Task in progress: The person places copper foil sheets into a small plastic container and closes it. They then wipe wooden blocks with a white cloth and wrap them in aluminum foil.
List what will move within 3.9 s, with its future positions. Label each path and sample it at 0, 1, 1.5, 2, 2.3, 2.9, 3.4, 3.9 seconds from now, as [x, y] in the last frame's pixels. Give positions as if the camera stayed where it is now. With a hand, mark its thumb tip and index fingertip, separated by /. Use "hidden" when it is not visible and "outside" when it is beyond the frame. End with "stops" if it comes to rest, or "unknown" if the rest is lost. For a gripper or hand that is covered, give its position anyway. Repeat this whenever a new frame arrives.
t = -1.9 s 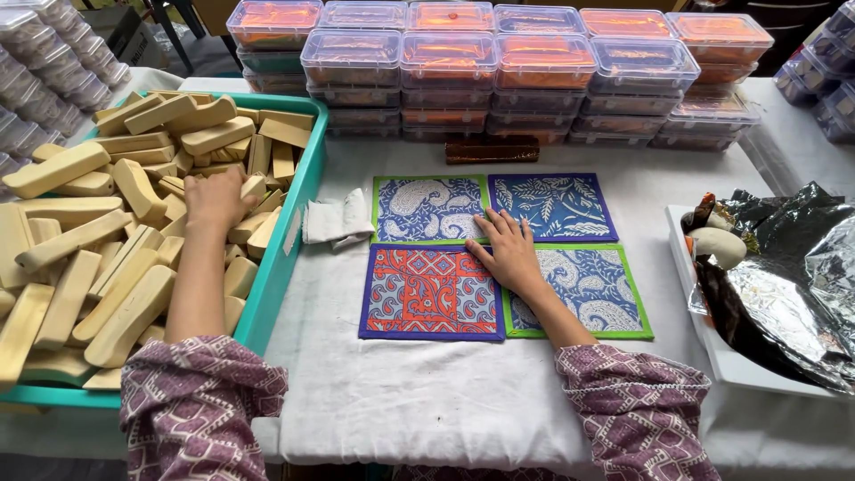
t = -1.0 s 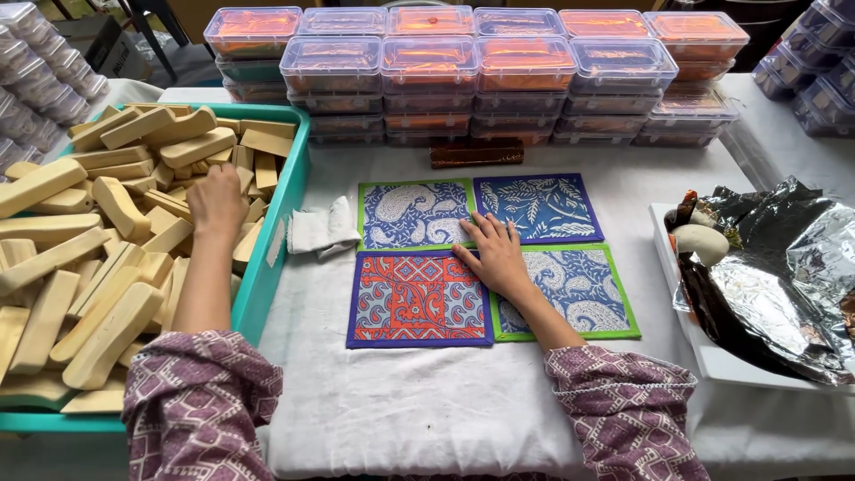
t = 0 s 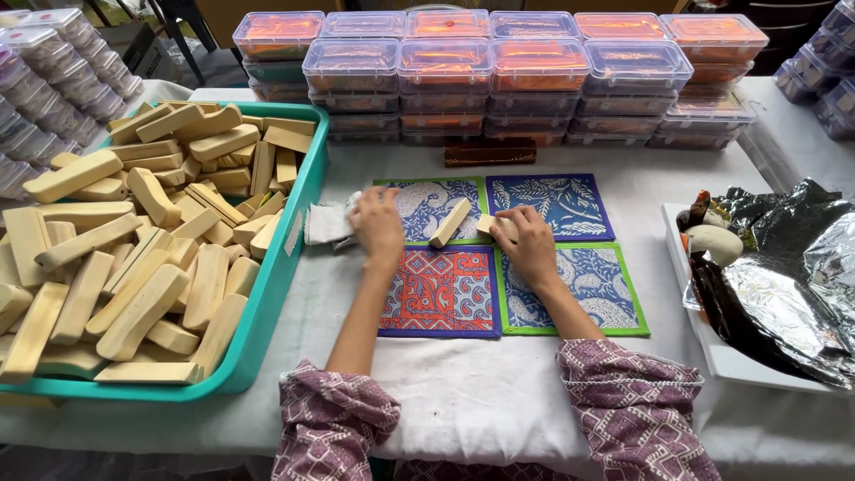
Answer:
white cloth: [331, 222] [500, 217] [516, 212] [495, 220] [513, 227] [519, 229] [508, 237] [552, 213]
wooden block: [496, 227] [493, 218] [492, 213] [483, 205] [498, 221] [531, 231] [485, 209] [535, 236]
left hand: [397, 209]/[397, 191] [429, 197]/[428, 191] [507, 253]/[503, 212] [500, 252]/[473, 185] [496, 235]/[491, 198] [526, 269]/[524, 246] [496, 236]/[459, 184] [520, 263]/[518, 242]
right hand: [493, 227]/[500, 215] [492, 228]/[505, 200] [521, 205]/[508, 198] [496, 216]/[490, 196] [526, 204]/[508, 217] [545, 198]/[535, 194] [504, 212]/[495, 205] [562, 197]/[550, 201]

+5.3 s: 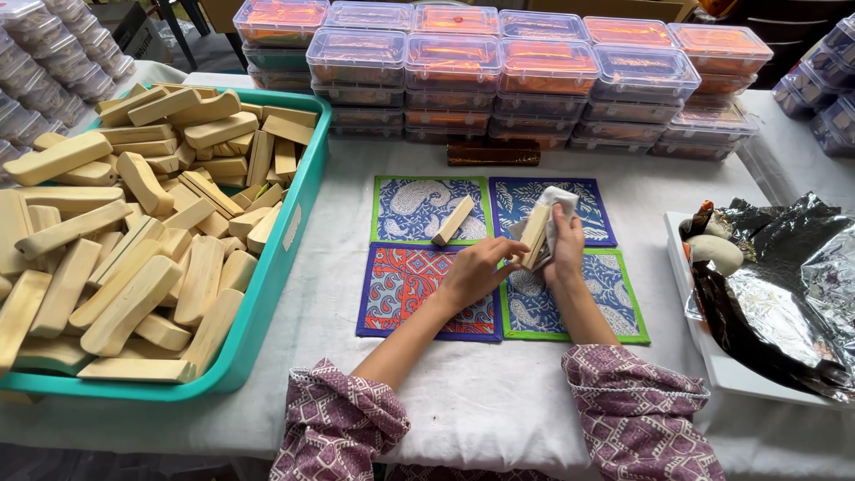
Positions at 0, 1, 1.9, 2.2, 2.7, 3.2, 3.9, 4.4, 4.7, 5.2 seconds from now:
white cloth: [553, 214] [536, 203] [498, 227] [554, 205] [544, 206] [517, 227] [560, 203] [560, 199] [548, 199] [510, 237]
wooden block: [536, 234] [497, 215] stops
wooden block: [453, 220] [480, 203] [476, 215] [527, 224] [536, 242] [491, 211] [536, 230] [547, 253] [536, 237] [479, 216]
left hand: [519, 265]/[523, 245] [477, 218]/[468, 196] [500, 246]/[454, 181] [510, 241]/[501, 205] [538, 292]/[535, 254] [509, 245]/[461, 184] [509, 244]/[507, 222] [531, 283]/[539, 258] [527, 273]/[528, 243] [503, 241]/[460, 187]
right hand: [556, 207]/[554, 203] [556, 201]/[546, 186] [495, 223]/[490, 217] [556, 202]/[551, 200] [548, 204]/[539, 203] [513, 216]/[507, 209] [564, 200]/[562, 198] [573, 198]/[565, 196] [569, 201]/[551, 195] [503, 223]/[496, 212]

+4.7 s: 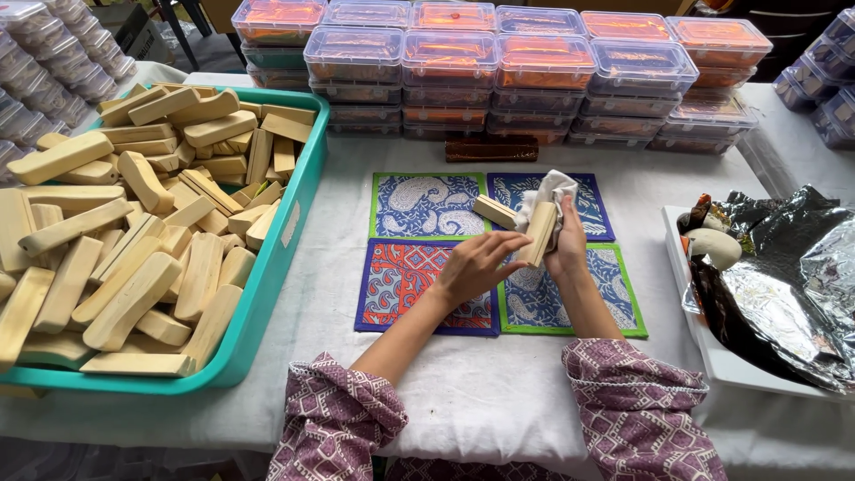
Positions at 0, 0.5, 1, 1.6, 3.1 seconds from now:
white cloth: [549, 195] [511, 233] [548, 194] [529, 211] [530, 217]
wooden block: [537, 232] [479, 212] [536, 227] [508, 220] [512, 221]
left hand: [528, 270]/[529, 239] [504, 238]/[460, 183] [524, 263]/[528, 227] [512, 248]/[485, 191] [499, 234]/[489, 218]
right hand: [570, 197]/[552, 192] [504, 219]/[497, 209] [557, 198]/[545, 196] [529, 208]/[523, 208] [560, 199]/[538, 194]

